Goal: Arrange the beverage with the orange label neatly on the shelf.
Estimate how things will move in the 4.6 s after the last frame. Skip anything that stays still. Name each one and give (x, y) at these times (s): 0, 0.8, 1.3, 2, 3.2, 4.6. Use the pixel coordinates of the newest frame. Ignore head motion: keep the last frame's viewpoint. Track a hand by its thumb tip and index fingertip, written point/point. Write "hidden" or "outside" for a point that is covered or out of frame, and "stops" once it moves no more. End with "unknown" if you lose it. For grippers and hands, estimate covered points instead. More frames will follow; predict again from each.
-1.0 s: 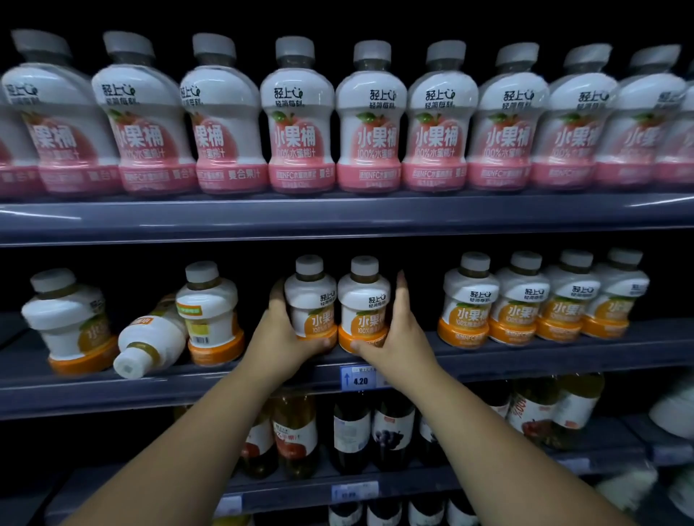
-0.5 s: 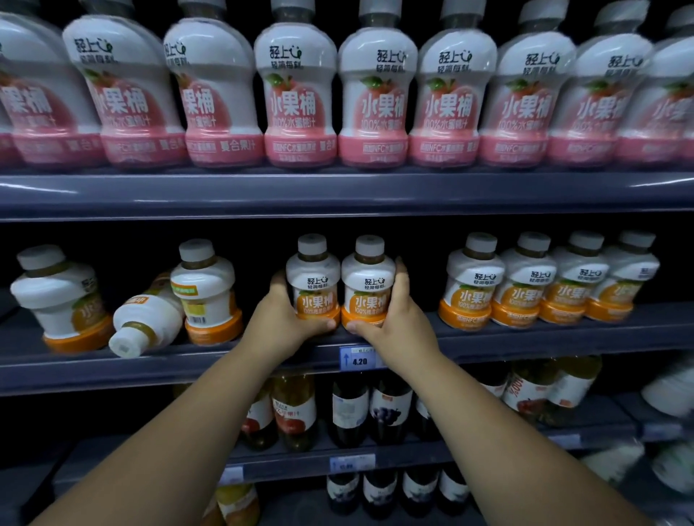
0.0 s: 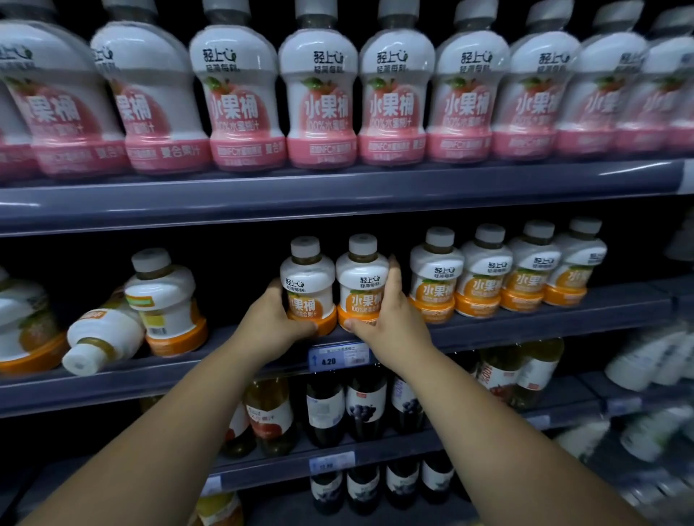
white bottle with orange label: (309, 286) (334, 287) stops
white bottle with orange label: (362, 283) (386, 284) stops
white bottle with orange label: (107, 333) (107, 333) (107, 333) (110, 328) (161, 304) (205, 299)
white bottle with orange label: (165, 304) (165, 304) (165, 304) (164, 304) (217, 299) (261, 295)
left hand: (319, 328)/(300, 290) (339, 332)/(315, 287) (173, 364)/(151, 318) (111, 365)/(93, 316) (180, 328)/(135, 270) (218, 331)/(198, 298)
right hand: (344, 322)/(387, 257) (376, 370)/(398, 302) (209, 367)/(223, 297) (150, 327)/(183, 266) (209, 323)/(249, 249) (260, 320)/(276, 296)

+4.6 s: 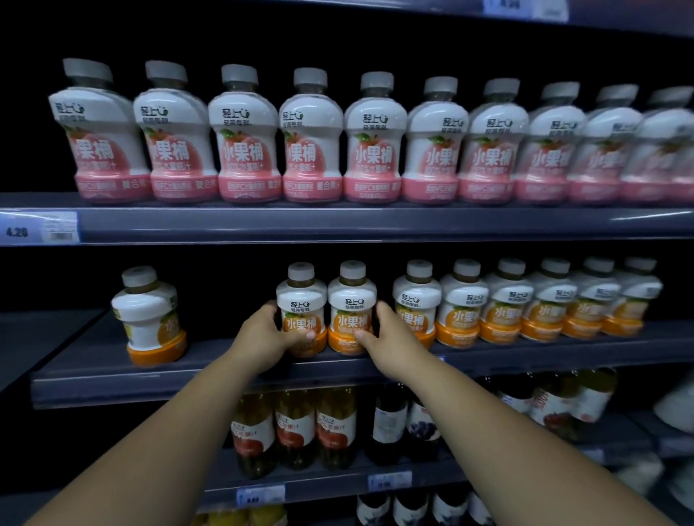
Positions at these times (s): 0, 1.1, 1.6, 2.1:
white bottle with orange label: (301, 309) (321, 310) stops
white bottle with orange label: (351, 308) (371, 307) stops
white bottle with orange label: (149, 317) (149, 317) (164, 314) (236, 313)
left hand: (314, 338)/(293, 308) (153, 377)/(117, 336) (160, 349)/(148, 304) (243, 348)/(224, 312)
right hand: (352, 330)/(363, 310) (177, 367)/(189, 323) (161, 345)/(184, 300) (246, 355)/(262, 308)

